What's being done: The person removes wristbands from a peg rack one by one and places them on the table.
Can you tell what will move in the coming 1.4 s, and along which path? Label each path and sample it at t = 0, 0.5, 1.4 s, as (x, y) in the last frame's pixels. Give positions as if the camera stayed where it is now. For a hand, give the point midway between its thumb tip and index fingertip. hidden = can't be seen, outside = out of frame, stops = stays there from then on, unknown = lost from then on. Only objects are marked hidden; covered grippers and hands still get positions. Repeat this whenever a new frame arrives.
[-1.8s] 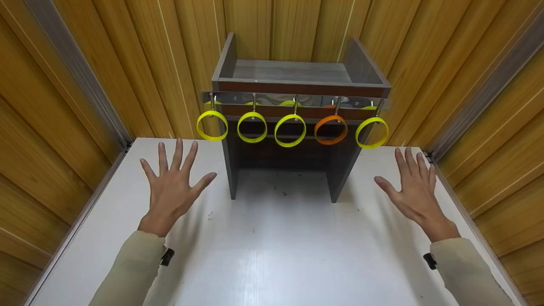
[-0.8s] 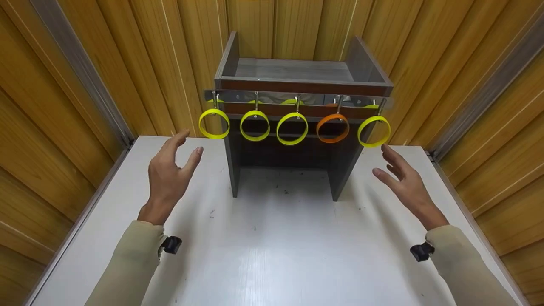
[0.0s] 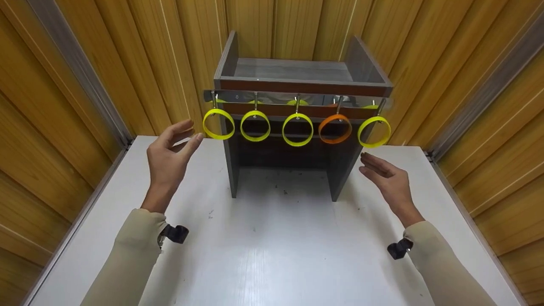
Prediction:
right hand: (369, 165) (359, 170) (349, 180)

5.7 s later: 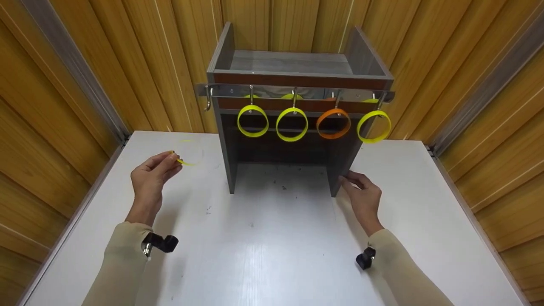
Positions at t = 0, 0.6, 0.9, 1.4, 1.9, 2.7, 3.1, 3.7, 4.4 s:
yellow wristband: (187, 158) (201, 179) (204, 186) (208, 192) (209, 196) stops
left hand: (179, 157) (193, 181) (196, 186) (200, 192) (203, 196) (204, 175) (214, 155) (230, 139) (242, 131)

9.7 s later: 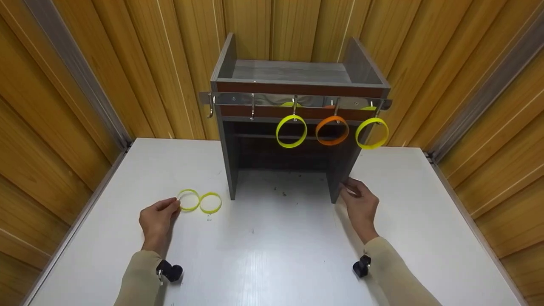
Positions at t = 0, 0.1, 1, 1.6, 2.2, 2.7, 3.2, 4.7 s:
left hand: (181, 204) (181, 204) (200, 181) (225, 166) (253, 157) (266, 151) (276, 146) (283, 134)

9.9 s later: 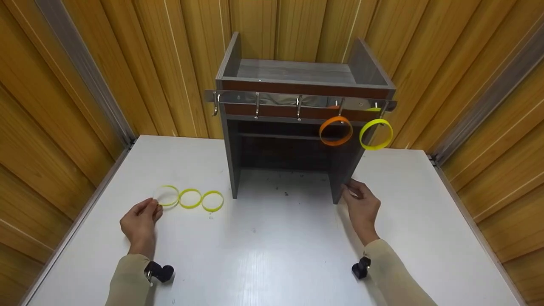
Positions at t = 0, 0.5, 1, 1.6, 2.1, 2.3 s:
left hand: (159, 203) (162, 206) (161, 205) (181, 186) (209, 176) (221, 173)

